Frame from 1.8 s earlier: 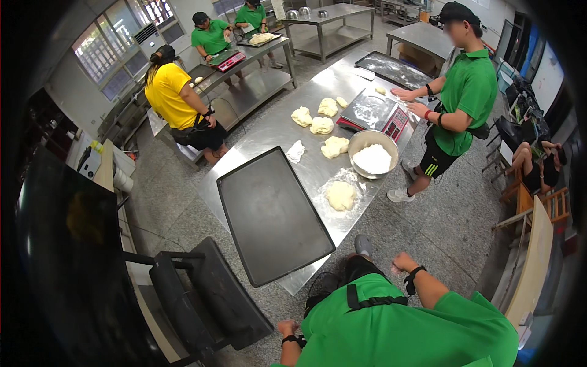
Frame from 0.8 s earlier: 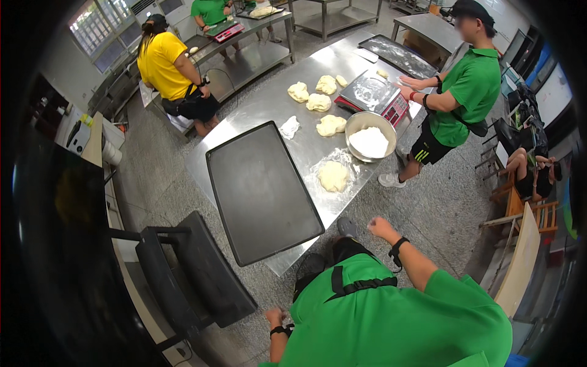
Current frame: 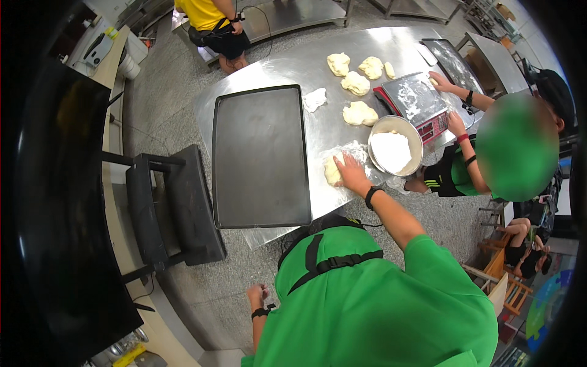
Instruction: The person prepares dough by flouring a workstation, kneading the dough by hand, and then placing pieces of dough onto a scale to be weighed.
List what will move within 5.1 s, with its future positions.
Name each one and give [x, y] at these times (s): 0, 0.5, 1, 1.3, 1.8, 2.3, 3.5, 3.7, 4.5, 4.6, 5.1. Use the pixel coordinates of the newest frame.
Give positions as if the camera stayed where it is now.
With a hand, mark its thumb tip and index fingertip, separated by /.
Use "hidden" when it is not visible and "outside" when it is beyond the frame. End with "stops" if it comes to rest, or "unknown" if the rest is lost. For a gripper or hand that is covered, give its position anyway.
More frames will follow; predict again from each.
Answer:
pale yellow dough lump: [336, 171] [336, 173] [334, 174] [334, 174] [345, 171] [356, 162] [335, 195] [335, 193] [335, 197] stops
left hand: [261, 285]/[263, 284] [268, 281]/[271, 281] [269, 282]/[272, 282] [270, 281]/[274, 282] [263, 275]/[267, 277] [313, 189]/[319, 194] [319, 180]/[324, 174] [317, 181]/[318, 173] [346, 205]/[338, 180] [344, 205]/[337, 181] [333, 195]/[333, 192]
right hand: [338, 185]/[336, 156] [341, 175]/[339, 167] [338, 186]/[327, 162] [340, 182]/[332, 169] [348, 177]/[347, 163] [362, 173]/[365, 158] [351, 182]/[346, 175] [351, 179]/[347, 174] [339, 189]/[337, 175] [340, 192]/[339, 173] [337, 183]/[332, 179]

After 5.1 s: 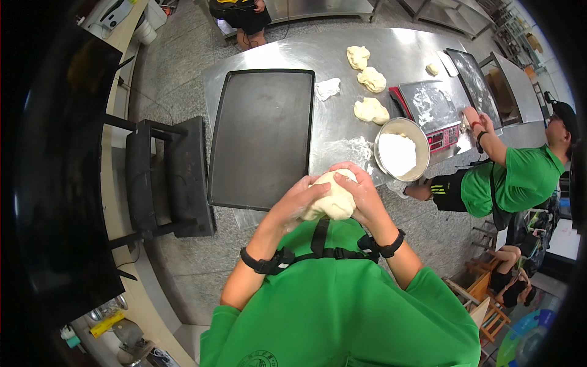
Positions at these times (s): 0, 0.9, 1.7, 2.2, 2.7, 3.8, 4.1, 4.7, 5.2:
pale yellow dough lump: [332, 195] [329, 183] [313, 184] [299, 203] [286, 248] [296, 240] [298, 240] [299, 237] [305, 235]
left hand: [330, 189]/[331, 186] [322, 178]/[325, 172] [306, 181]/[317, 177] [285, 202]/[297, 200] [278, 242]/[285, 239] [290, 237]/[298, 234] [291, 236]/[298, 234] [293, 236]/[302, 232] [298, 235]/[306, 230]
right hand: [336, 177]/[331, 172] [345, 175]/[346, 167] [317, 199]/[323, 186] [306, 227]/[306, 199] [342, 184]/[348, 164] [343, 192]/[346, 171] [341, 187]/[344, 166] [338, 194]/[338, 172] [341, 192]/[344, 171]

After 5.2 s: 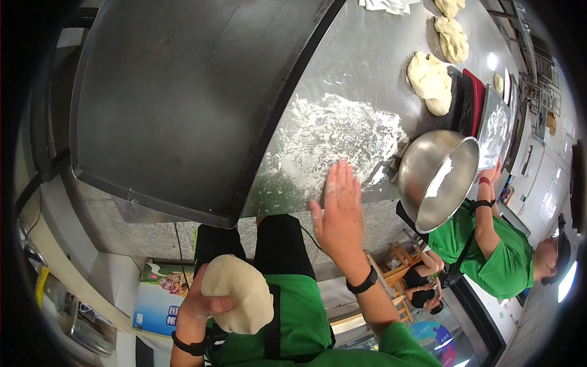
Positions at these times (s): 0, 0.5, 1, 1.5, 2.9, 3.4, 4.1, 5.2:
pale yellow dough lump: [238, 294] [235, 282] [253, 272] [254, 273] [368, 192] [349, 165] [347, 155] [347, 172]
left hand: [228, 305]/[240, 267] [229, 292]/[240, 259] [253, 279]/[257, 253] [254, 282]/[258, 255] [333, 245]/[328, 228] [103, 199]/[109, 194] [114, 184]/[118, 184] [108, 180]/[111, 181]
right hand: [317, 197]/[340, 164] [336, 186]/[353, 155] unknown

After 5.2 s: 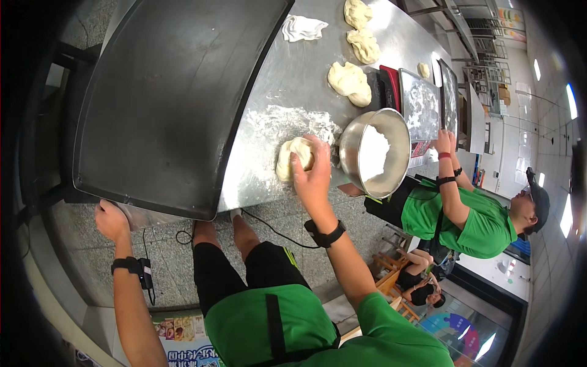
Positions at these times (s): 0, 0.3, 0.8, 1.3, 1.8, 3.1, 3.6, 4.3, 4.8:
pale yellow dough lump: [294, 159] [287, 153] [286, 151] [290, 162] [289, 164] [299, 161] [293, 164] [287, 151] [284, 149]
right hand: [295, 158]/[305, 141] [290, 168]/[289, 145] [276, 153]/[297, 138] [280, 166]/[296, 147] [281, 169]/[286, 153] [293, 164]/[302, 145] [283, 176]/[287, 156] [278, 158]/[281, 136] [277, 159]/[277, 141]

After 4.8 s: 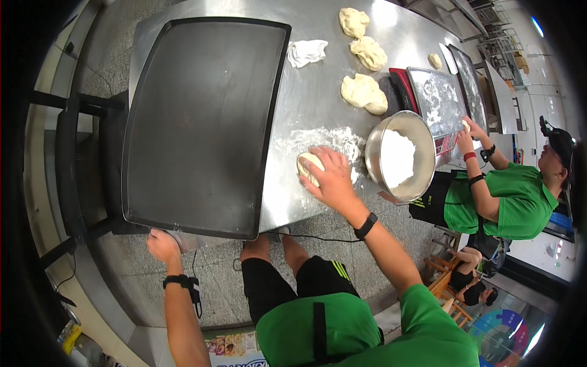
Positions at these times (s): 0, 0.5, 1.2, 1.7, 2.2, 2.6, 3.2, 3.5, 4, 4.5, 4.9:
pale yellow dough lump: [312, 168] [317, 169] [321, 174] [325, 178] [327, 179] [325, 179] [326, 180] [321, 176] [319, 175] [317, 178] [314, 177]
right hand: [307, 178]/[304, 162] [316, 174]/[313, 159] [302, 188]/[305, 166] [302, 184]/[307, 169] [303, 187]/[307, 166] [303, 188]/[306, 167] [303, 188]/[307, 168] [304, 187]/[307, 166] [305, 179]/[307, 165] [322, 176]/[330, 149] [318, 182]/[324, 153]

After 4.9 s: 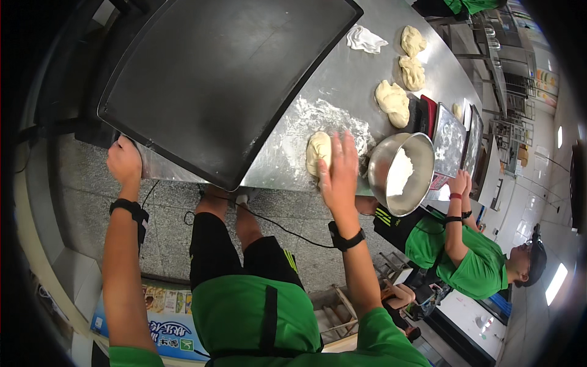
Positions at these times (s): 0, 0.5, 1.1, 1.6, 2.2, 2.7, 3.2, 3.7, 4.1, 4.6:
right hand: [323, 161]/[342, 136] [315, 185]/[328, 157] [325, 184]/[353, 158] [322, 175]/[344, 151] [318, 135]/[333, 110] [311, 154]/[318, 128] [314, 161]/[320, 135] [321, 166]/[337, 139] [317, 168]/[334, 144] [312, 172]/[330, 150]

